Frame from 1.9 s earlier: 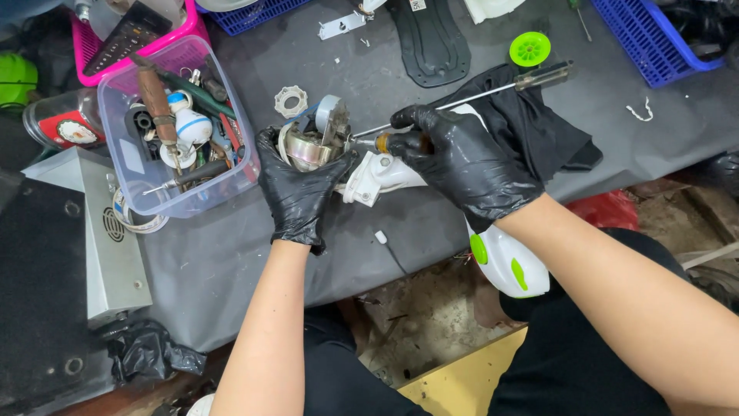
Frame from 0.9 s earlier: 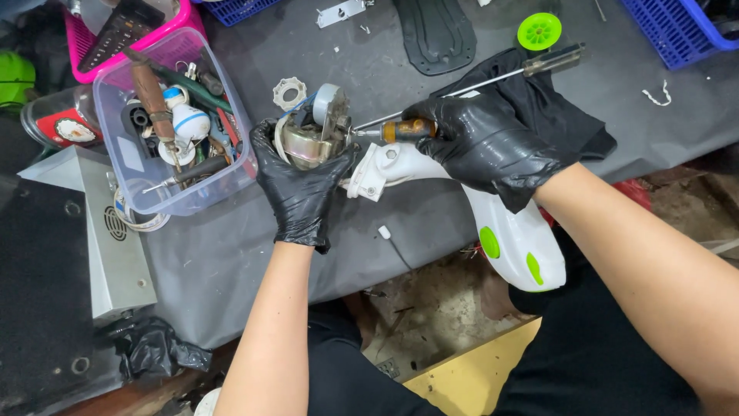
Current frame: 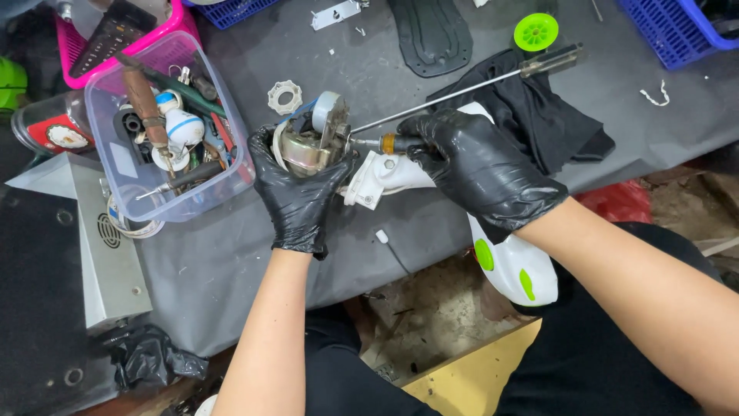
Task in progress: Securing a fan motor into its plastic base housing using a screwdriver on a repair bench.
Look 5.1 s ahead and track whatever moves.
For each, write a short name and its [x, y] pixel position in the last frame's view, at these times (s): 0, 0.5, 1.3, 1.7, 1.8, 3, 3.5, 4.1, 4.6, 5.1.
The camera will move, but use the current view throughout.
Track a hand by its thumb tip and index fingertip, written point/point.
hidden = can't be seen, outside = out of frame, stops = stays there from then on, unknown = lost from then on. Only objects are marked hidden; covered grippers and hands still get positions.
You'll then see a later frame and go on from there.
right hand: [408, 151]/[399, 126] [414, 153]/[404, 129] [412, 176]/[405, 133] [415, 150]/[408, 132] [416, 150]/[407, 135] [411, 168]/[410, 133] [405, 170]/[397, 134] [410, 169]/[401, 136] [408, 159]/[406, 134] [404, 160]/[400, 136]

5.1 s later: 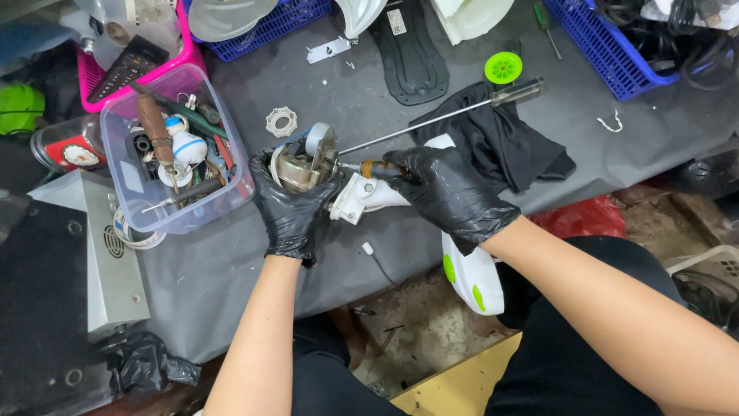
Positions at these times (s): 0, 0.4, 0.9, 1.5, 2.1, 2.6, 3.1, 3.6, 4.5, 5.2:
right hand: [384, 179]/[380, 158] [385, 185]/[371, 147] [382, 185]/[378, 169] [387, 187]/[384, 164] [378, 174]/[375, 159] [383, 175]/[375, 156] [386, 181]/[377, 164] [389, 187]/[376, 163] [383, 176]/[373, 156] [381, 196]/[376, 166]

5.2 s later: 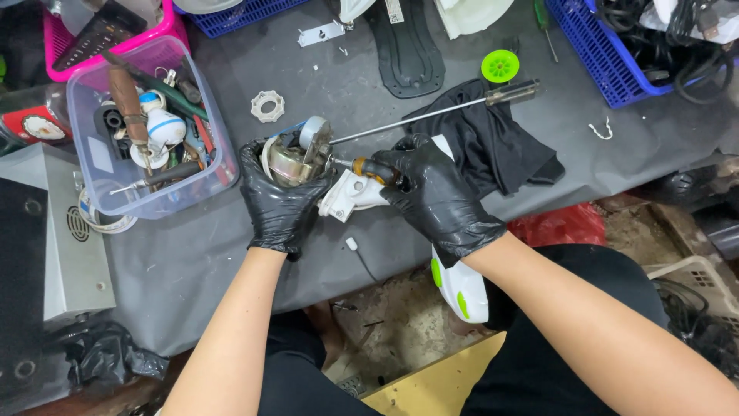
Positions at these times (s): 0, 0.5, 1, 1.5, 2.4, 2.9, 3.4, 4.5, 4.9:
left hand: [332, 161]/[279, 141] [331, 164]/[276, 143] [331, 163]/[273, 143] [337, 162]/[275, 141] [326, 165]/[270, 139] [319, 174]/[277, 140] [320, 173]/[275, 135] [328, 168]/[312, 138] [330, 170]/[313, 137]
right hand: [368, 191]/[364, 159] [370, 175]/[364, 157] [372, 165]/[369, 151] [370, 183]/[358, 152] [372, 184]/[367, 154] [366, 170]/[361, 155] [368, 186]/[368, 156] [385, 167]/[373, 144] [390, 182]/[394, 171]

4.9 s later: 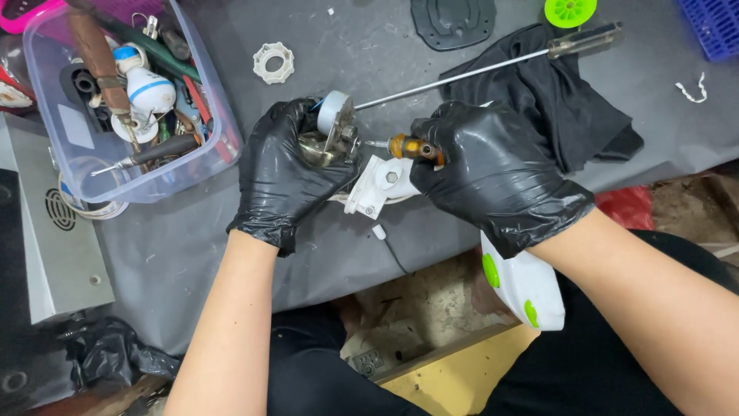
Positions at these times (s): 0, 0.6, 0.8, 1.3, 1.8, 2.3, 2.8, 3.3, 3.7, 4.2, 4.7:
left hand: [355, 146]/[333, 103] [353, 148]/[333, 105] [351, 147]/[331, 107] [347, 148]/[333, 106] [345, 143]/[330, 109] [353, 145]/[340, 117] [355, 147]/[333, 113] [354, 146]/[333, 110] [350, 143]/[329, 117] stops
right hand: [430, 159]/[435, 145] [422, 158]/[425, 165] [424, 160]/[419, 155] [424, 155]/[410, 139] [424, 164]/[416, 149] [412, 164]/[402, 146] [421, 163]/[406, 148] [404, 153]/[403, 124] [430, 171]/[404, 141] [405, 166]/[406, 149] [407, 174]/[402, 145]

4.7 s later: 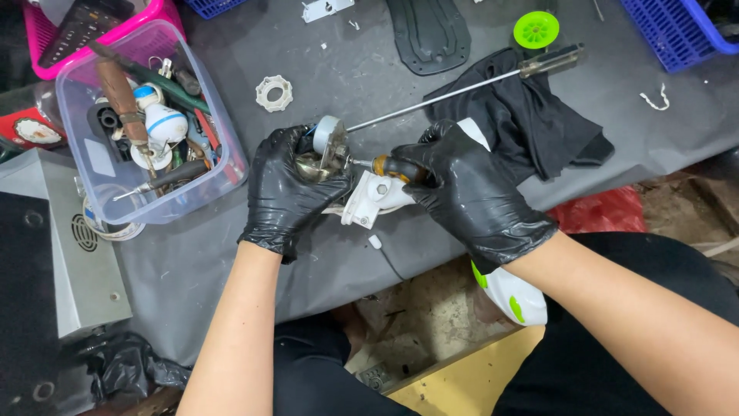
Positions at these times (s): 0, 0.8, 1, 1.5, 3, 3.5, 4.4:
right hand: [398, 186]/[392, 160] [401, 170]/[400, 145] [399, 166]/[402, 146] [394, 173]/[389, 152] [407, 181]/[398, 151] [406, 172]/[394, 146] [407, 173]/[396, 154]

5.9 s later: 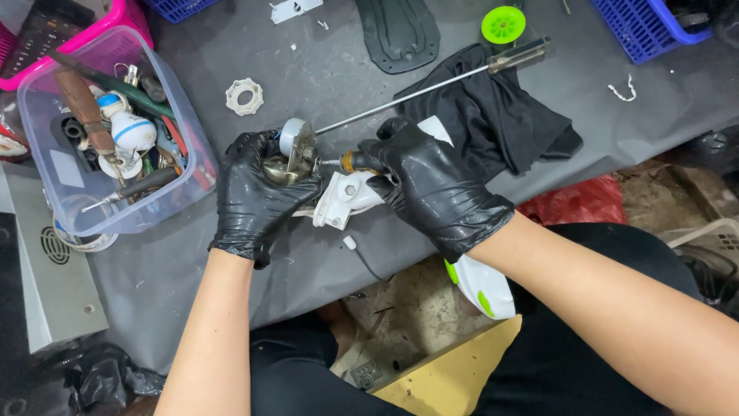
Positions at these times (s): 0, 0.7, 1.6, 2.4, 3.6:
short amber-handled screwdriver: [356, 162] [354, 166] [353, 166] [341, 165] [451, 56]
metal fan motor: [291, 155] [291, 154] [290, 154] [288, 155] [276, 162]
white plastic fan housing with green buttons: [468, 270] [468, 270] [468, 270] [468, 270] [450, 200]
left hand: [329, 173]/[291, 145] [321, 168]/[286, 146] [328, 168]/[292, 144] [325, 170]/[300, 144] [302, 184]/[260, 140]
right hand: [364, 175]/[357, 155] [372, 179]/[370, 163] [372, 184]/[362, 158] [360, 173]/[354, 150] [428, 147]/[431, 116]

